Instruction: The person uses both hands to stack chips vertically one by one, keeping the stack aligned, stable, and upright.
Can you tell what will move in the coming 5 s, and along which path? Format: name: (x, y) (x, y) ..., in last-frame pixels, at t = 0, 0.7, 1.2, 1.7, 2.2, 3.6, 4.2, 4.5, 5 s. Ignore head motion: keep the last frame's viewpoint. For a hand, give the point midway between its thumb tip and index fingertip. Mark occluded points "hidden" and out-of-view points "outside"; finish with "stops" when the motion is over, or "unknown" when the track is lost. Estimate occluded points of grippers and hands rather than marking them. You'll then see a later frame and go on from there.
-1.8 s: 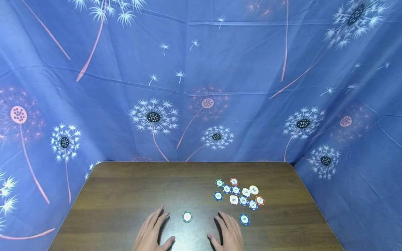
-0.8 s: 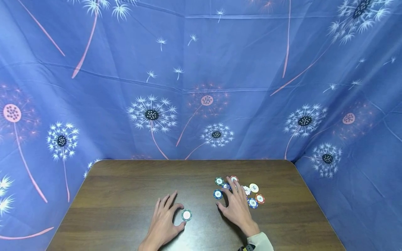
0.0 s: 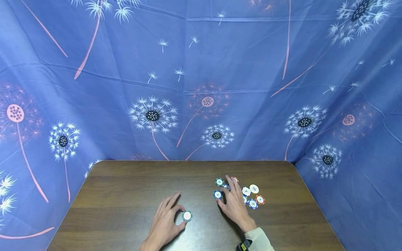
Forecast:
light blue poker chip: (217, 195) (210, 204) (196, 215) (192, 218) (192, 217) (188, 218) stops
right hand: (223, 197) (215, 207) (200, 218) (196, 220) (200, 221) (203, 222) (221, 223) (239, 220) (251, 222)

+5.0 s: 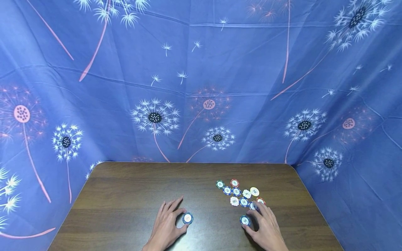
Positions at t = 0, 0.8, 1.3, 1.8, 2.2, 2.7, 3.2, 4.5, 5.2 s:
light blue poker chip: (245, 220) (244, 219) (243, 220) (240, 222) (228, 222) (206, 220) (194, 218) (189, 217) (187, 217)
right hand: (250, 224) (251, 225) (250, 226) (247, 227) (234, 227) (211, 225) (199, 223) stops

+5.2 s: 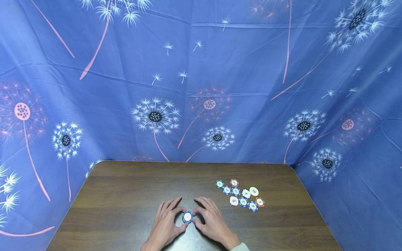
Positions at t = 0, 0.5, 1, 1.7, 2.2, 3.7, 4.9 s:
red poker chip: (260, 202) (260, 202) (260, 202) (260, 202) (260, 202) (260, 201) (227, 205)
right hand: (197, 221) (197, 222) (207, 224) (242, 219) (265, 209) (265, 204) (232, 208)

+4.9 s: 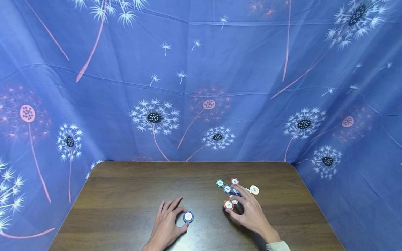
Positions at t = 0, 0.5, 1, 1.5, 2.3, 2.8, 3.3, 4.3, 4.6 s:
red poker chip: (229, 205) (202, 215) (193, 215) (190, 215) stops
right hand: (233, 208) (206, 219) (196, 219) (192, 219) (198, 217) (202, 216) (232, 212) (254, 208) (257, 206)

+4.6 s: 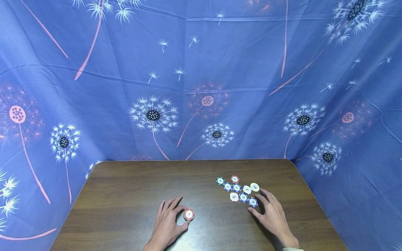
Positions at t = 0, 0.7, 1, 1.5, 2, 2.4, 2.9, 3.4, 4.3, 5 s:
dark blue poker chip: (252, 202) (252, 202) (252, 202) (253, 202) (253, 202) (254, 204) (255, 208) (249, 210) (211, 215) (194, 215)
right hand: (257, 203) (258, 206) (258, 205) (258, 206) (258, 205) (260, 207) (261, 212) (255, 214) (215, 218) (198, 218)

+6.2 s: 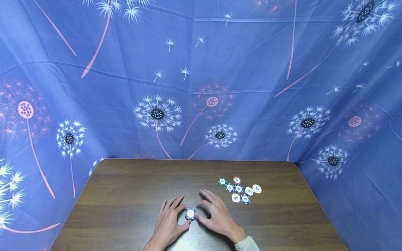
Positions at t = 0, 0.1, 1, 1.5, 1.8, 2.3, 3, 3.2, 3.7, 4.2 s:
right hand: (200, 214) (204, 215) (248, 216) (263, 205) (266, 198) (265, 189) (263, 190) (263, 190) stops

